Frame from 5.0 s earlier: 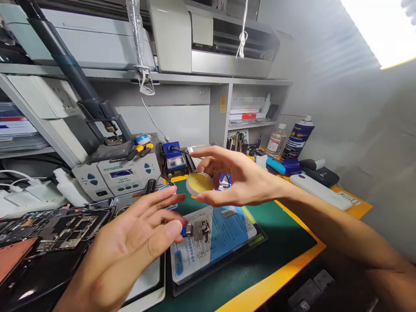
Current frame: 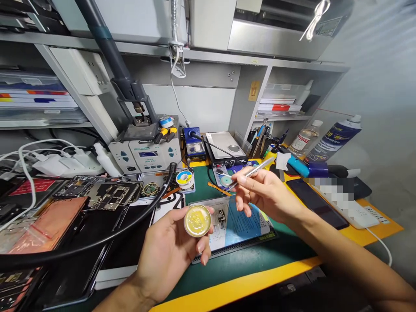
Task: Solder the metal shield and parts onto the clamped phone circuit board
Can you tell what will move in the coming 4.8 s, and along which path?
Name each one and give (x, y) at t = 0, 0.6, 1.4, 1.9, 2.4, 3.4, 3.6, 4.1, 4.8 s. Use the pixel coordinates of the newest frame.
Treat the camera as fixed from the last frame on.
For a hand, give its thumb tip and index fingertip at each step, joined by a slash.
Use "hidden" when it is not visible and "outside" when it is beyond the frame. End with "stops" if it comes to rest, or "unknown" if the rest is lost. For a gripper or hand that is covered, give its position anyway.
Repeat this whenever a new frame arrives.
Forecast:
round tin of yellow flux: (198, 221) (208, 226) (210, 233) (211, 235) (211, 233) (211, 223) (215, 226) (220, 233) (221, 233)
silver metal tweezers: (252, 172) (262, 200) (265, 210) (264, 208) (265, 218) (260, 202) (267, 206) (275, 219) (274, 223)
left hand: (192, 208)/(212, 214) (200, 213)/(221, 213) (197, 221)/(220, 216) (200, 220)/(222, 215) (200, 222)/(222, 216) (198, 218)/(220, 209) (202, 221)/(222, 211) (204, 235)/(224, 216) (206, 233)/(225, 215)
right hand: (241, 180)/(236, 184) (243, 206)/(241, 200) (246, 220)/(240, 210) (242, 219)/(238, 210) (240, 232)/(235, 217) (247, 207)/(245, 199) (243, 213)/(243, 204) (240, 225)/(239, 213) (242, 225)/(238, 217)

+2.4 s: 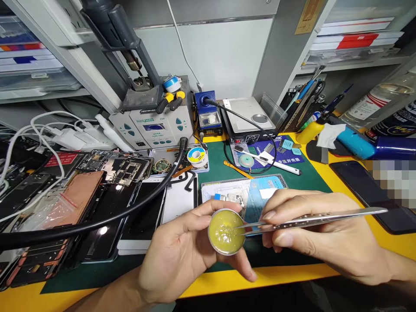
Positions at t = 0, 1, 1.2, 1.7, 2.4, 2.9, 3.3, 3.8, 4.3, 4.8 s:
round tin of yellow flux: (227, 231) (227, 226) (233, 230) (240, 240) stops
silver metal tweezers: (309, 221) (307, 193) (320, 201) (330, 221) (330, 226) (330, 234) (328, 242) (324, 251) stops
left hand: (212, 215)/(242, 212) (209, 216)/(240, 205) (215, 221)/(244, 208) (218, 238)/(246, 216) (221, 238)/(248, 215) (223, 238)/(249, 216) (219, 236)/(249, 218) (220, 232)/(248, 214) (223, 232)/(249, 214) (222, 236)/(247, 216)
right hand: (271, 242)/(267, 224) (283, 207)/(282, 197) (277, 215)/(280, 205) (270, 229)/(272, 219) (273, 231)/(272, 225) (277, 234)/(269, 229) (283, 234)/(269, 234) (279, 247)/(261, 236) (278, 245)/(263, 237) (283, 243)/(269, 238)

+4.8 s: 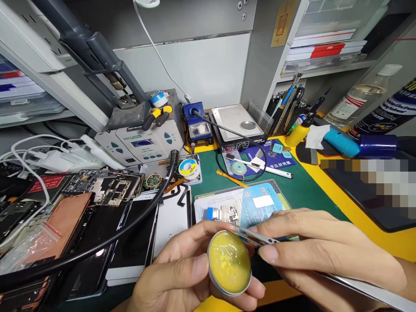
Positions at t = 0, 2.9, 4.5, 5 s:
round tin of yellow flux: (229, 263) (231, 275) hidden (226, 274)
silver metal tweezers: (312, 270) (290, 204) (318, 233) (315, 230)
left hand: (210, 260)/(236, 234) (210, 285)/(235, 228) unknown
right hand: (275, 259)/(255, 262) (260, 214)/(260, 221) (272, 232)/(267, 241) (270, 229)/(267, 235)

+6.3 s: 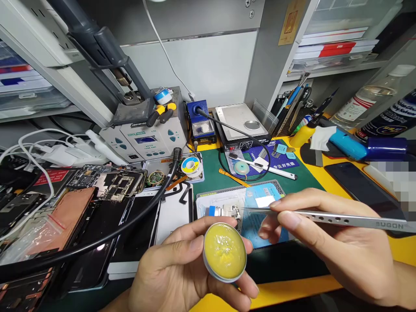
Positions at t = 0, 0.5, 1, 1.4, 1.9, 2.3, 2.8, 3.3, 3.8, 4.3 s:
round tin of yellow flux: (224, 252) (238, 263) (238, 267) (239, 269) (239, 268) (239, 268) (230, 252) (226, 251) (221, 252) (219, 252)
silver metal tweezers: (325, 218) (302, 259) (301, 258) (302, 258) (301, 258) (301, 258) (332, 228) (334, 218) (336, 202) (331, 205)
left hand: (206, 242)/(237, 225) (224, 262)/(242, 229) (227, 270)/(243, 235) (230, 275)/(246, 237) (228, 276)/(244, 234) (230, 275)/(243, 233) (213, 249)/(237, 222) (208, 243)/(238, 223) (203, 236)/(237, 222) (199, 235)/(235, 225)
right hand: (276, 216)/(271, 216) (272, 270)/(252, 245) (278, 274)/(250, 252) (277, 272)/(249, 250) (276, 269)/(244, 249) (276, 272)/(249, 252) (303, 229)/(279, 195) (309, 207)/(278, 196) (333, 191)/(298, 185) (325, 191)/(292, 190)

